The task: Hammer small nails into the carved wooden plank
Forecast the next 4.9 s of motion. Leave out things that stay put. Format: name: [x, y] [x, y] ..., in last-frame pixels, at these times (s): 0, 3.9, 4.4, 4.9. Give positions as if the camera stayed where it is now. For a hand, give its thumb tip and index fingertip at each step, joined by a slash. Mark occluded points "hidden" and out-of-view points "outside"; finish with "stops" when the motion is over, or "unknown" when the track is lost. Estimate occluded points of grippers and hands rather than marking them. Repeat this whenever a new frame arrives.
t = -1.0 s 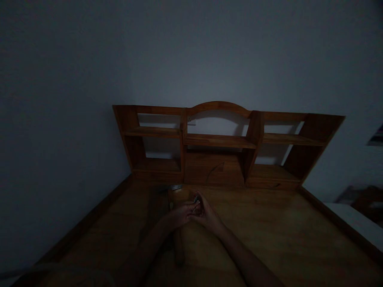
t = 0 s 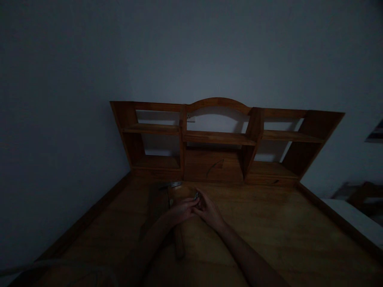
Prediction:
wooden-handled hammer: [175, 216] [275, 225] [270, 228] [271, 227]
carved wooden plank: [159, 212] hidden [219, 229] [219, 229]
bunch of small nails: [196, 196] [184, 197] [184, 197] hidden
right hand: [194, 209]/[197, 188] [277, 252]/[274, 245] [273, 257]/[269, 245] [272, 253]/[269, 244]

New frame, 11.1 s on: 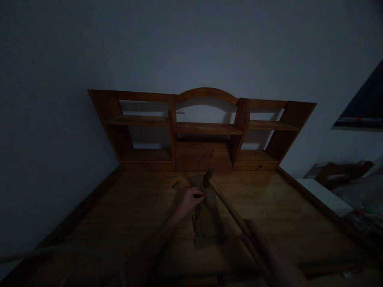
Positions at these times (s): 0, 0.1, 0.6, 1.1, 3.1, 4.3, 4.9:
wooden-handled hammer: [229, 207] [227, 212] [230, 210] [227, 214] [252, 202] hidden [247, 204]
left hand: [205, 196]/[206, 199] [204, 197]/[205, 199] [204, 197]/[204, 200] [204, 199]/[204, 200] [165, 173]/[164, 174] [205, 192]/[201, 193] [204, 197]/[203, 198]
right hand: [251, 243]/[244, 223] [247, 246]/[241, 228] [247, 244]/[243, 223] [245, 249]/[237, 228] [251, 215]/[250, 214] unknown

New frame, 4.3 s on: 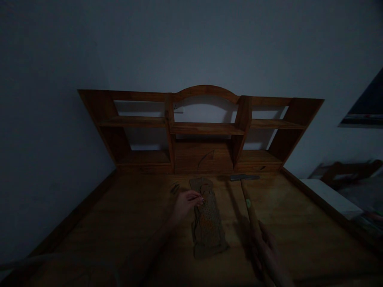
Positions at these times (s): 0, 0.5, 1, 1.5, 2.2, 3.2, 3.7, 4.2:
wooden-handled hammer: hidden [251, 210] [249, 210] [247, 211] [246, 208] [252, 209] [239, 215] [234, 218]
left hand: [205, 198]/[201, 198] [205, 202]/[203, 204] [206, 204]/[205, 206] stops

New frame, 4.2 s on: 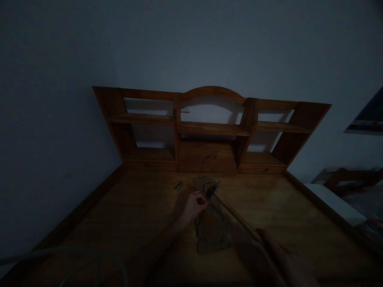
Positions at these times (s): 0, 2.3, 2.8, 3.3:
wooden-handled hammer: [237, 216] [257, 211] stops
left hand: [208, 202]/[207, 205] [209, 197]/[207, 198] stops
right hand: [263, 250]/[254, 232] [269, 242]/[263, 233] [269, 246]/[263, 235] [269, 249]/[263, 236]

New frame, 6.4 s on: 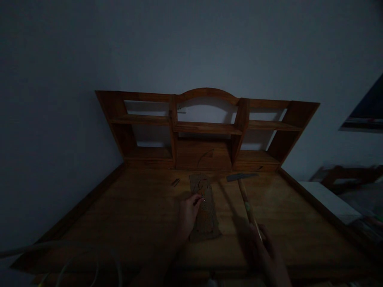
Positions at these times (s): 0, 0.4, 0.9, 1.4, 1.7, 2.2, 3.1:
wooden-handled hammer: [248, 207] [248, 208] [249, 204] [241, 204] [230, 212] [231, 206] [232, 203]
right hand: [255, 232]/[254, 226] [257, 234]/[255, 229] [257, 231]/[258, 222] [258, 228]/[260, 218] [248, 231]/[248, 224] [250, 230]/[251, 222] [248, 225]/[250, 217]

